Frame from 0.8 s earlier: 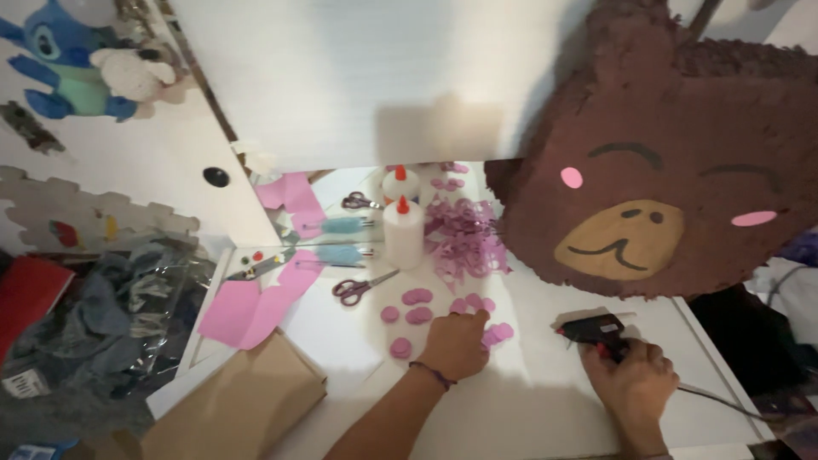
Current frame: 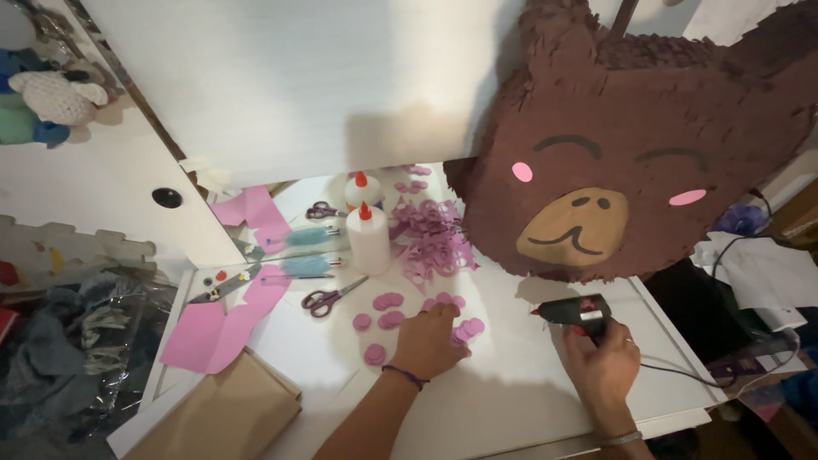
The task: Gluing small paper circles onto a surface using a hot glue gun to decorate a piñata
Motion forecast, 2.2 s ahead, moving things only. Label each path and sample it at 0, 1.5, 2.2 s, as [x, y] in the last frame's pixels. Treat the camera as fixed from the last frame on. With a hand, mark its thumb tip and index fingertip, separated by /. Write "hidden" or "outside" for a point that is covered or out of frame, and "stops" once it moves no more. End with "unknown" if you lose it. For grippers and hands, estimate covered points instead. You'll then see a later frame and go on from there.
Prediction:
black and red hot glue gun: [575, 313] [691, 338] [699, 353]
left hand: [464, 350]/[453, 314] [452, 314]/[441, 331] [456, 318]/[440, 332]
right hand: [570, 329]/[603, 323] [650, 354]/[661, 326] [660, 356]/[657, 367]

